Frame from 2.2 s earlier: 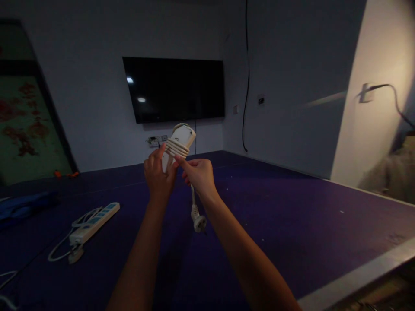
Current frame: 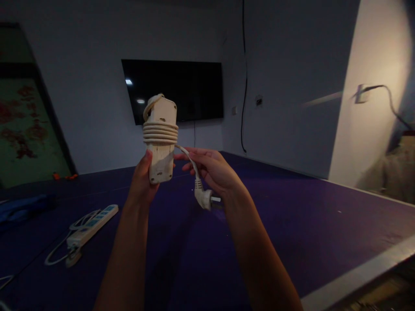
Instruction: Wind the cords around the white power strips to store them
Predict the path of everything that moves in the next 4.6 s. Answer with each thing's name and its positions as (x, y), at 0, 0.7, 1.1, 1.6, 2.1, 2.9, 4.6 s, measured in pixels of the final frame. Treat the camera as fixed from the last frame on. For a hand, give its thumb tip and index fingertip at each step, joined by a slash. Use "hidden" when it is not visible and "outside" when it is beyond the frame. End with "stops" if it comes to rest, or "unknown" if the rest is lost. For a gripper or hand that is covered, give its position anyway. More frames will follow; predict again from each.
plain white power strip: (161, 140) (174, 147) (178, 149) (185, 153) (181, 155) (172, 162) (231, 194)
left hand: (148, 149)/(165, 149) (177, 163)/(165, 144) (181, 169)/(167, 150) (189, 169)/(174, 153) (175, 159)/(169, 151) (167, 157)/(170, 157) (235, 197)/(229, 197)
right hand: (186, 155)/(178, 152) (182, 158)/(180, 163) (187, 154)/(180, 164) (181, 159)/(184, 169) (180, 160)/(182, 168) (170, 167)/(177, 175) (240, 183)/(241, 190)

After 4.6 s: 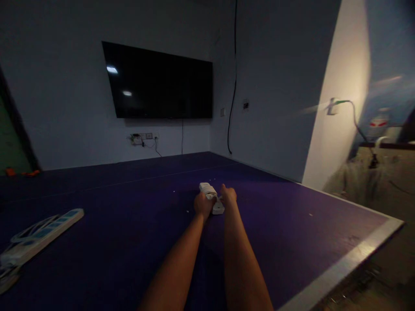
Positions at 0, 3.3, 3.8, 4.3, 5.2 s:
plain white power strip: (211, 197) (203, 199) stops
white power strip with blue sockets: (44, 236) hidden (86, 193) (158, 216) (155, 246)
right hand: (221, 185)/(222, 192) (219, 146)/(212, 154) (203, 151)/(197, 159) (183, 187)/(175, 199) (162, 228)/(160, 229)

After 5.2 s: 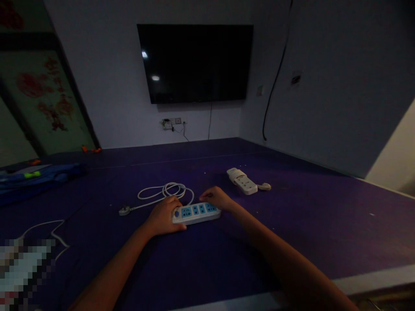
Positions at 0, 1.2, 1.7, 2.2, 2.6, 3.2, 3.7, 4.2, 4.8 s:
white power strip with blue sockets: (196, 213) (188, 220) (187, 223) (188, 221) stops
left hand: (185, 231)/(183, 211) (170, 167)/(160, 166) (165, 171)/(156, 166) (181, 169)/(170, 161) (184, 169)/(176, 167) (177, 167)/(173, 162) (167, 169)/(167, 167) (160, 170)/(156, 170) (168, 150)/(168, 147)

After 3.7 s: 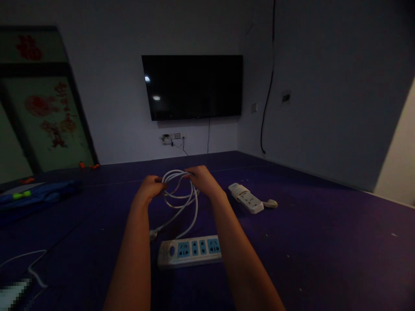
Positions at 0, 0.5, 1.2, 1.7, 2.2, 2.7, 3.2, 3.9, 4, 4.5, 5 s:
left hand: (166, 188)/(167, 185) (158, 188)/(154, 188) (168, 167)/(168, 164) (168, 168)/(168, 164) (176, 182)/(170, 173) (180, 192)/(176, 196) (138, 158)/(141, 165) (151, 150)/(154, 156) (156, 151)/(159, 157) (183, 200)/(177, 194) (175, 207)/(169, 205)
right hand: (185, 176)/(181, 175) (192, 165)/(189, 166) (198, 184)/(197, 183) (192, 168)/(187, 178) (185, 173)/(181, 174) (192, 166)/(193, 166) (204, 185)/(203, 175) (182, 194)/(175, 183) (176, 192)/(171, 185) (194, 168)/(192, 169) unknown

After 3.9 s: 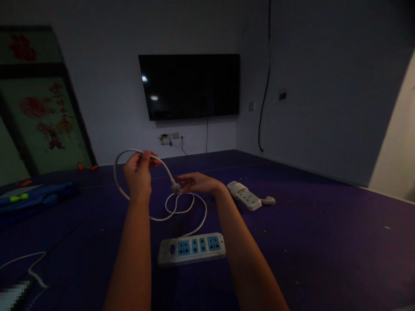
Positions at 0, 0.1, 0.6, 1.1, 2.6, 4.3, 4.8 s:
white power strip with blue sockets: (193, 248) (192, 248) (192, 248) (193, 248) (194, 248) (146, 156) (145, 152)
left hand: (149, 149)/(152, 156) (154, 151)/(158, 157) (182, 199)/(176, 193) (175, 206)/(168, 204) (199, 266)/(202, 236) (159, 157)/(150, 156) (156, 148)/(149, 152)
right hand: (181, 193)/(174, 182) (175, 191)/(170, 184) (192, 167)/(190, 168) unknown

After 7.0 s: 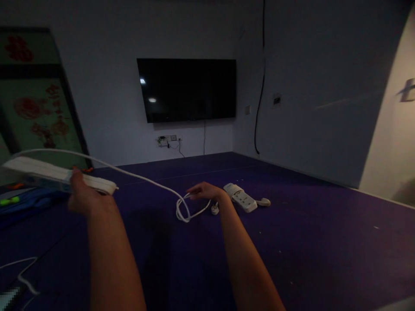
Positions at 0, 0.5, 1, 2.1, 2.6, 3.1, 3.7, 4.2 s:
white power strip with blue sockets: (60, 177) (60, 173) (75, 166) (165, 160) (163, 167) (162, 168) (161, 170) (171, 166)
left hand: (84, 171)/(80, 179) (84, 169)/(81, 171) (105, 167)/(95, 170) (172, 172)/(162, 169) (172, 175)/(164, 172) (170, 176)/(160, 177) (170, 177)/(159, 178) (177, 176)/(169, 173)
right hand: (191, 202)/(186, 196) (210, 187)/(209, 187) (204, 192)/(204, 187) (198, 157)/(195, 154) (197, 162)/(193, 159) (196, 165)/(192, 163) stops

